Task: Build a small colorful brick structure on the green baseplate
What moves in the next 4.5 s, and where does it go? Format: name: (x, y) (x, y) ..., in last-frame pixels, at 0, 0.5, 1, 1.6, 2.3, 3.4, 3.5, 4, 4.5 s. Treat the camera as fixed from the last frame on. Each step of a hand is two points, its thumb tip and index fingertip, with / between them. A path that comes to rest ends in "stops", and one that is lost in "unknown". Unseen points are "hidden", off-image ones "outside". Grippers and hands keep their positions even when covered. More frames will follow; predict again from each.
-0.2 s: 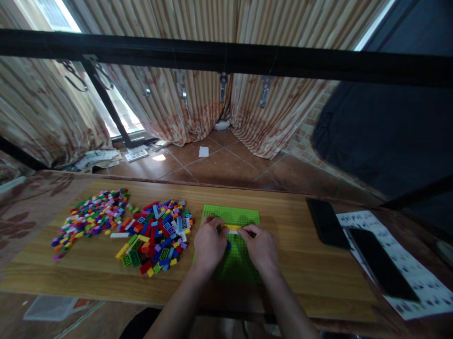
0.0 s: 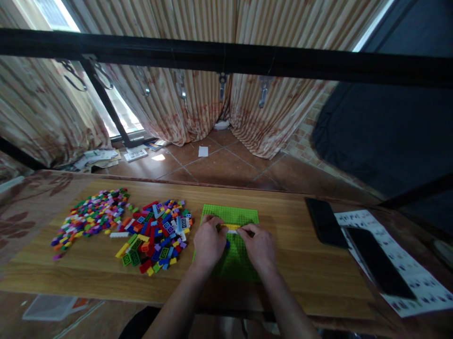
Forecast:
long red brick: hidden hidden hidden hidden hidden (174, 240) (182, 240) (236, 234) (234, 235)
left hand: (224, 228)/(225, 225) (215, 224)/(218, 218) (216, 232)/(219, 224) (213, 237)/(220, 232) (55, 247)/(79, 235) (166, 239)/(173, 228) (176, 239)/(183, 231) (216, 239)/(219, 235) (216, 230)/(219, 225)
right hand: (240, 228)/(239, 233) (256, 222)/(251, 225) (248, 228)/(246, 228) (227, 234)/(228, 233) (156, 234)/(152, 226) (182, 241)/(181, 237) (191, 240)/(189, 236) (241, 237)/(239, 235) (242, 236)/(236, 237)

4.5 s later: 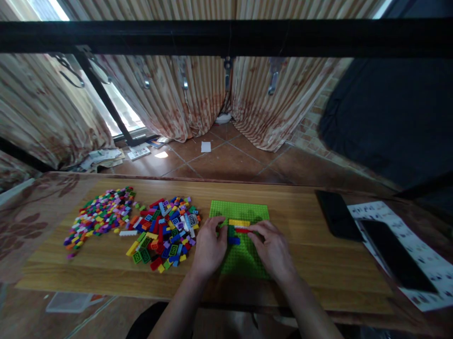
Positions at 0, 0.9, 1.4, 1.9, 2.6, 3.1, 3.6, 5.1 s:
left hand: (223, 226)/(227, 221) (232, 227)/(228, 219) (232, 227)/(227, 219) (228, 224)/(229, 219) (223, 230)/(229, 220) (216, 232)/(222, 223) (219, 272)/(230, 261) (216, 265)/(226, 258)
right hand: (250, 232)/(245, 233) (255, 226)/(252, 227) (250, 227)/(249, 229) (261, 222)/(258, 226) (261, 223)/(258, 218) (235, 234)/(234, 227) unknown

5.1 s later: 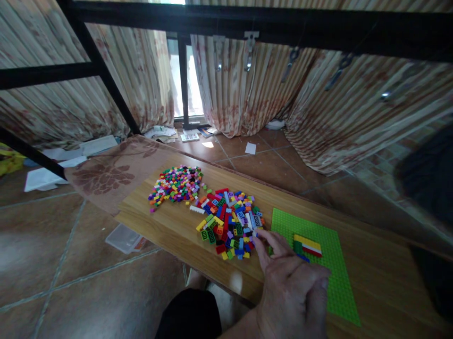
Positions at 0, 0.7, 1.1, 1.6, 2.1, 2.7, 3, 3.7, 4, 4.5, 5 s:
dark green brick: hidden hidden hidden (264, 222) (352, 265) (329, 261) (326, 263) (322, 260) (320, 259) (323, 260) (323, 262)
left hand: (322, 282)/(336, 280) (315, 285)/(333, 281) (314, 283)/(333, 280) (291, 262)/(302, 252) (299, 255)/(298, 246) (297, 257)/(295, 244) (297, 257)/(296, 244) (298, 259)/(298, 246) (299, 260)/(298, 245) (306, 269)/(313, 255) (305, 271)/(318, 258)

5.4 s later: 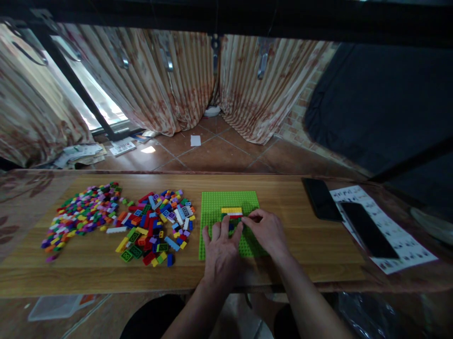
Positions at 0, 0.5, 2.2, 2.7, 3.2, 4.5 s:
left hand: (232, 240)/(242, 223) (233, 242)/(241, 225) (261, 291)/(264, 284) unknown
right hand: (244, 217)/(247, 220) (243, 217)/(245, 222) (167, 268)/(170, 271) (154, 258)/(155, 256) (138, 263)/(137, 257) (196, 240)/(199, 233)

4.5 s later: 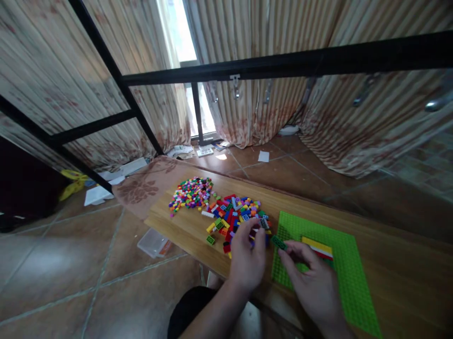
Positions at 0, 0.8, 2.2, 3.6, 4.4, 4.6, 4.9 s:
dark green brick: (279, 243) (249, 237) (248, 233) stops
left hand: (259, 230)/(259, 222) (207, 226)/(212, 219) (301, 267)/(310, 256) (298, 274)/(315, 258) (303, 274)/(319, 261) stops
right hand: (280, 253)/(281, 248) (251, 243)/(252, 237) (329, 269)/(321, 252) (327, 268)/(319, 251) (330, 257)/(331, 251) (325, 255)/(329, 252) (325, 255)/(329, 251)

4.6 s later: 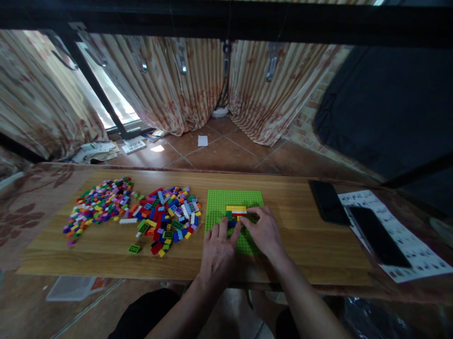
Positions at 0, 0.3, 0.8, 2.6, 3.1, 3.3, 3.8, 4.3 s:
right hand: (243, 217)/(246, 213) (243, 216)/(246, 212) (250, 212)/(249, 211) (152, 276)/(145, 275) (154, 252)/(143, 248) (176, 222)/(171, 218) (175, 213)/(173, 210) (188, 208)/(186, 204)

